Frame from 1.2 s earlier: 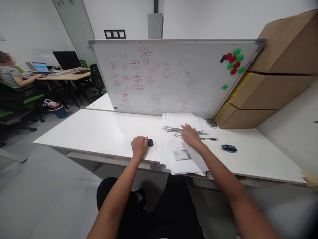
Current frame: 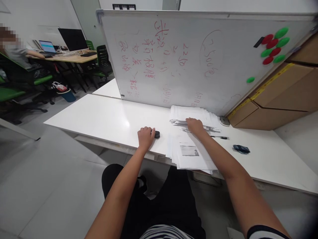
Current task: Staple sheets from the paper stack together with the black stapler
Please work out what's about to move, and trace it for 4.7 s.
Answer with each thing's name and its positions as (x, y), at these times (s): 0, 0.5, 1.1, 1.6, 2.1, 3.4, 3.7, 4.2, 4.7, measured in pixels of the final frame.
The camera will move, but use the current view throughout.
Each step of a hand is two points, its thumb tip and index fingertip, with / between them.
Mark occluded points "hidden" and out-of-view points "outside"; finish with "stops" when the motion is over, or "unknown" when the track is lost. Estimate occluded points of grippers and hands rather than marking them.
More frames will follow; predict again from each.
sheets with printed text: (191, 116) (183, 144) (204, 164) (200, 145) (193, 138) (193, 151) (180, 146) (174, 143) (186, 142)
left hand: (154, 129)/(152, 133) (153, 129)/(152, 128) (176, 162)/(178, 155) (174, 144)/(172, 143) (179, 142)/(177, 136) (163, 136)/(161, 129) (149, 130)/(148, 132) (147, 130)/(146, 131) (154, 140)/(150, 132)
right hand: (191, 123)/(188, 121) (194, 166)/(190, 157) (221, 184)/(226, 168) (217, 157)/(216, 147) (203, 148)/(202, 143) (208, 156)/(206, 152) (194, 147)/(192, 144) (186, 144)/(185, 141) (199, 146)/(199, 143)

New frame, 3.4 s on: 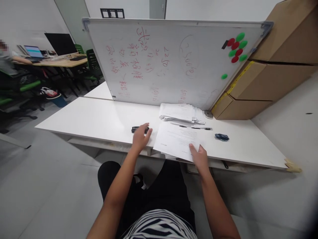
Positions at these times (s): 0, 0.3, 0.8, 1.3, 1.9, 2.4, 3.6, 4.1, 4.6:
sheets with printed text: (178, 141) (168, 138) (162, 136) (172, 134) (161, 139) (161, 141) (182, 143) (178, 143) (179, 145)
pile of stapled papers: (176, 156) (176, 156) (176, 156) (176, 156) (176, 156) (176, 156) (176, 156) (177, 146) (180, 147)
left hand: (150, 130)/(149, 124) (140, 127)/(139, 128) (137, 126)/(137, 128) (144, 135)/(141, 128) (143, 133)/(140, 129) (143, 129)/(143, 130) (142, 128)/(134, 122) (164, 150)/(159, 143) (163, 135)/(159, 134)
right hand: (190, 143)/(190, 141) (179, 137)/(178, 135) (172, 136)/(172, 134) (182, 136)/(184, 134) (171, 139)/(172, 136) (170, 140)/(171, 138) (196, 143)/(198, 142) (192, 142)/(203, 134) (198, 144)/(200, 140)

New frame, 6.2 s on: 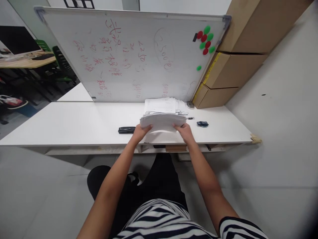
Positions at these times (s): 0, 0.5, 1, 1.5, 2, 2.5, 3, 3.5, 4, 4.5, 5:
sheets with printed text: (163, 123) (161, 130) (165, 136) stops
pile of stapled papers: (163, 122) (161, 129) (165, 137) stops
blank white sheets: hidden hidden hidden hidden (162, 106) (162, 105) (162, 105) (160, 104) (161, 105) (167, 108) (162, 127)
left hand: (153, 126)/(151, 124) (151, 133)/(149, 130) (154, 134)/(147, 128) (142, 129)/(139, 125) (137, 131)/(132, 123) (137, 130)/(133, 124) (137, 130)/(133, 125) (137, 130)/(134, 125) (137, 130)/(133, 125) (137, 130)/(132, 123) (160, 130)/(159, 128)
right hand: (174, 124)/(175, 122) (170, 132)/(170, 129) (173, 136)/(178, 128) (169, 125)/(171, 116) (162, 108)/(162, 104) (156, 111)/(159, 110) (154, 109)/(158, 109) (145, 112)/(153, 107) (155, 109)/(154, 108) (174, 111)/(174, 109) (167, 130)/(166, 126)

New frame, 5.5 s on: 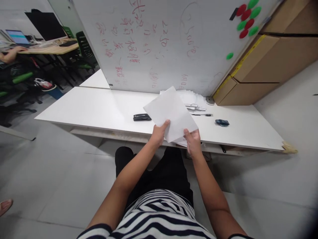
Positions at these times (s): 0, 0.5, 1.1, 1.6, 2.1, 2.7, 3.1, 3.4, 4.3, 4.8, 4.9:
black stapler: (142, 117) (144, 116) (151, 123) (150, 124) (148, 121) (150, 124) (144, 120) stops
blank white sheets: (170, 114) (194, 139) (175, 138) (167, 137) (167, 135) (167, 139) (184, 134) (187, 132) (176, 130) stops
left hand: (169, 120)/(167, 117) (152, 120)/(147, 111) (151, 126)/(150, 121) (147, 129)/(150, 123) (163, 119)/(161, 113) (148, 119)/(148, 121) (143, 115)/(142, 120) stops
right hand: (185, 129)/(189, 121) (201, 151)/(199, 148) (186, 144)/(184, 143) (177, 140)/(176, 139) (179, 140)/(178, 138) (177, 143)/(177, 142) (198, 138)/(197, 138) (200, 137)/(200, 137) (175, 107)/(175, 102) (169, 103)/(170, 102) unknown

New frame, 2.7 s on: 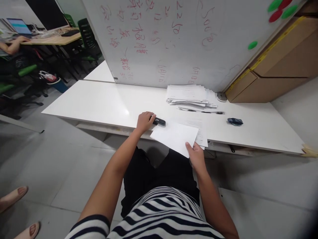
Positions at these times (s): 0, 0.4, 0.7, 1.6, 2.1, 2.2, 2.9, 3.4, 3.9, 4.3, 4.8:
black stapler: (157, 121) (151, 116) stops
blank white sheets: (175, 137) (195, 133) (197, 131) (184, 129) stops
left hand: (155, 115)/(155, 117) (150, 111)/(149, 116) stops
right hand: (186, 142)/(185, 140) (210, 138)/(209, 137) (213, 137)/(211, 136) (185, 103)/(184, 97) (177, 98)/(178, 97) unknown

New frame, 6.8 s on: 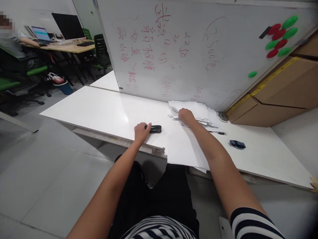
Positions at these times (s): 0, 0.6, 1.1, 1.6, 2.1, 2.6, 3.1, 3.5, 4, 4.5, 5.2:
blank white sheets: (188, 109) (238, 128) (194, 137) (190, 131) (188, 123) (212, 148) (184, 145) (174, 141) (170, 144) (169, 144) (197, 144)
left hand: (150, 123)/(148, 130) (148, 122)/(147, 125) (187, 136)/(184, 129) (187, 136)/(184, 131) (187, 136)/(184, 128) (162, 134)/(158, 123) (152, 132)/(151, 129) (152, 133)/(152, 130) (151, 121)/(153, 124) (166, 128)/(163, 122) (149, 121)/(151, 126)
right hand: (181, 114)/(181, 114) (269, 150)/(259, 143) (220, 151)/(213, 145) (195, 141)/(196, 135) (211, 154)/(217, 145) (223, 166)/(219, 170) (196, 149)/(193, 148) (186, 144)/(184, 143) (182, 145)/(180, 143) (182, 146)/(180, 144) (212, 152)/(209, 151)

